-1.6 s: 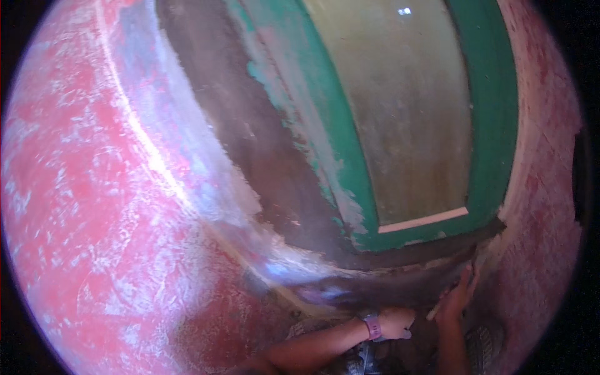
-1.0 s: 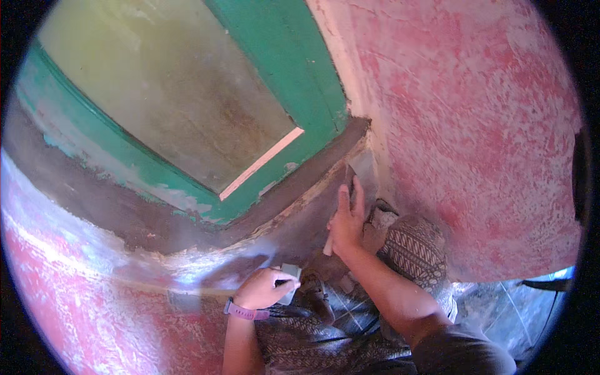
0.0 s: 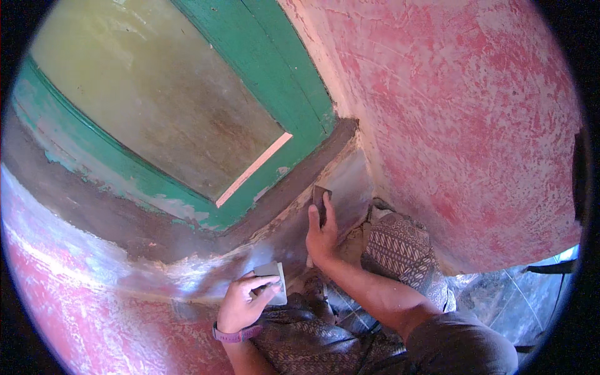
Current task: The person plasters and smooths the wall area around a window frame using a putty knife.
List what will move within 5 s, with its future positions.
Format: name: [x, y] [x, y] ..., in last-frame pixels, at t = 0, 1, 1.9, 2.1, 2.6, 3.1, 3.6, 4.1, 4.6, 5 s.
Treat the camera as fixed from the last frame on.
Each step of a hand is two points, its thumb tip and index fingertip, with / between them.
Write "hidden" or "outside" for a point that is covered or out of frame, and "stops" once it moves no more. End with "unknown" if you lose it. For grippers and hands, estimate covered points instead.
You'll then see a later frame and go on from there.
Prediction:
putty knife with wooden handle: [318, 217] [323, 211] [322, 211] [327, 207] [323, 214] [325, 211] [341, 192] [336, 192] [317, 223] [319, 214]
right hand: [312, 207]/[325, 192] [317, 202]/[330, 187] [319, 202]/[331, 189] [321, 197]/[334, 185] [318, 203]/[330, 190] [319, 199]/[331, 185] [340, 174]/[351, 165] [331, 176]/[342, 166] [310, 212]/[324, 197] [311, 204]/[327, 191]

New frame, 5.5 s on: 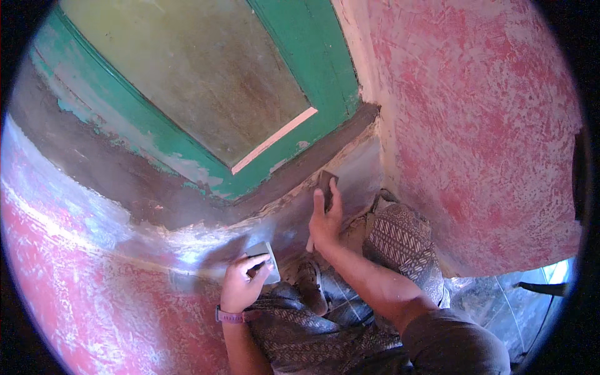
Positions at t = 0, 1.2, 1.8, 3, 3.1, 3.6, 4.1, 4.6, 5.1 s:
putty knife with wooden handle: [322, 203] [311, 215] [313, 218] [311, 227] [312, 225] [321, 207] [320, 212] [310, 222] [309, 226]
right hand: [317, 190]/[331, 179] [304, 204]/[319, 193] [308, 204]/[324, 192] [302, 219]/[318, 204] [302, 218]/[316, 204] [316, 196]/[332, 187] [310, 206]/[325, 192] [301, 216]/[316, 200] [299, 217]/[313, 200]

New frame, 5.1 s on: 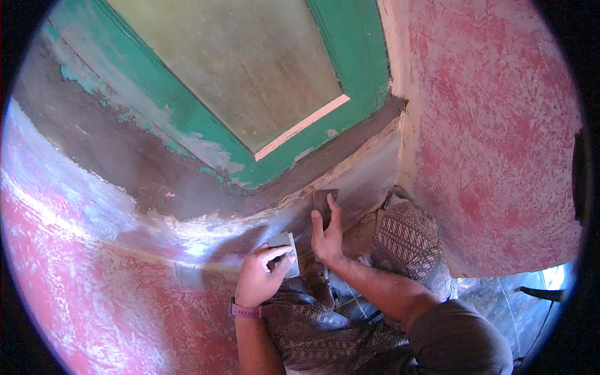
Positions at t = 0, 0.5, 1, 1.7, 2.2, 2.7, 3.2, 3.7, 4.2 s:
putty knife with wooden handle: [324, 220] [325, 219] [326, 216] [333, 207] [332, 206] [332, 207] [330, 207] [330, 206] [346, 192]
right hand: [315, 211]/[330, 194] [317, 210]/[330, 193] [319, 207]/[334, 190] [325, 197]/[339, 183] [326, 196]/[339, 183] [324, 196]/[337, 183] [323, 197]/[336, 184] [326, 193]/[340, 181] [342, 179]/[355, 169]

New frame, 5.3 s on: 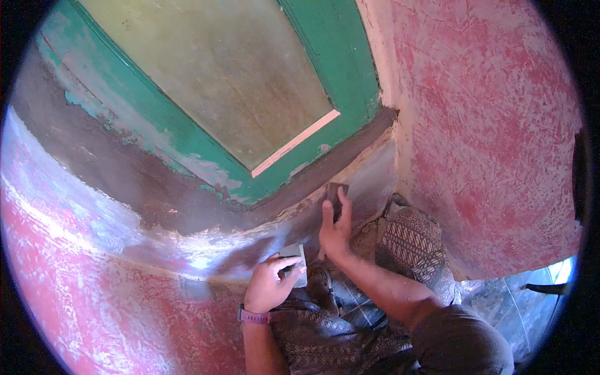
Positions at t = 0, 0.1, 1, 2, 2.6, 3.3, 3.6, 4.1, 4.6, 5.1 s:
putty knife with wooden handle: [334, 214] [331, 214] [334, 210] [328, 220] [349, 201] [349, 207] [349, 205] [343, 210] [338, 213] [342, 217]
right hand: [327, 203]/[339, 190] [324, 204]/[337, 190] [327, 202]/[339, 190] [319, 211]/[333, 196] [353, 183]/[357, 181] [349, 190]/[362, 182] [353, 187]/[360, 181] [344, 191]/[352, 184] [338, 195]/[346, 189] [342, 196]/[348, 193]

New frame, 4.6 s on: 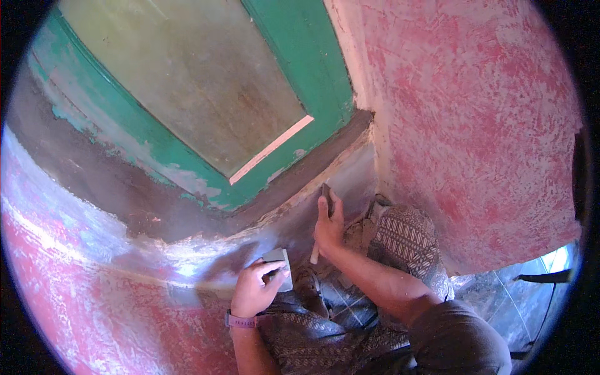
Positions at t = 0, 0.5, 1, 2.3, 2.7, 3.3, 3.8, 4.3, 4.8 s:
putty knife with wooden handle: [323, 216] [327, 219] [359, 234] [374, 223] [368, 223] [364, 190] [363, 183] [364, 187] [358, 186]
metal scraper with black handle: [272, 272] [280, 267] [309, 263] [354, 232] [309, 255] [316, 243] [317, 248] [323, 249] [310, 252]
left hand: [287, 273]/[283, 264] [293, 267]/[287, 260] [324, 265]/[322, 251] [331, 229]/[324, 228] [314, 255]/[305, 252] [323, 245]/[317, 237] [325, 250]/[320, 242] [328, 251]/[326, 245] [316, 253]/[311, 247]
right hand: [322, 198]/[330, 192] [326, 199]/[332, 195] [336, 243]/[340, 214] [354, 220]/[358, 197] [364, 186]/[360, 189] [368, 161]/[364, 161] [362, 163]/[360, 165] [361, 166]/[357, 169] [354, 170]/[354, 171]

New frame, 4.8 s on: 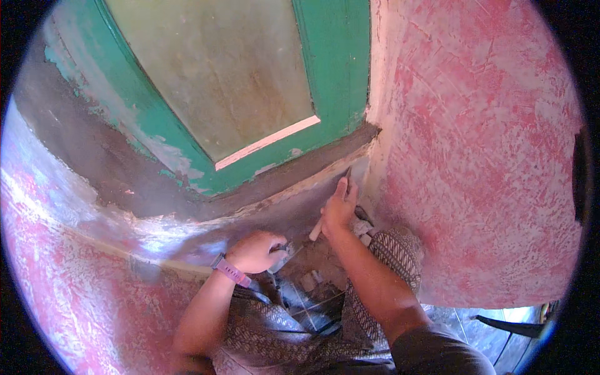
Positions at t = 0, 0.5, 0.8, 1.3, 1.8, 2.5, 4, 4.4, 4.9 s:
putty knife with wooden handle: [341, 196] [304, 222] [303, 220] [306, 215] [305, 216] [305, 219] [326, 204] [339, 199] [347, 194]
metal scraper with black handle: [280, 252] [255, 249] [254, 250] [252, 251] [261, 249] [264, 249] [272, 261] [278, 262] [283, 261]
left hand: [287, 255]/[283, 247] [260, 253]/[254, 246] [259, 254]/[251, 248] [258, 255]/[251, 246] [265, 253]/[257, 246] [268, 252]/[262, 245] [276, 265]/[271, 255] [280, 266]/[278, 255] [286, 265]/[282, 254]
right hand: [342, 179]/[341, 179] [310, 200]/[323, 194] [306, 201]/[318, 195] [314, 198]/[321, 195] [306, 199]/[320, 193] [309, 198]/[320, 193] [325, 186]/[338, 179] [345, 173]/[353, 169] [346, 173]/[352, 169]

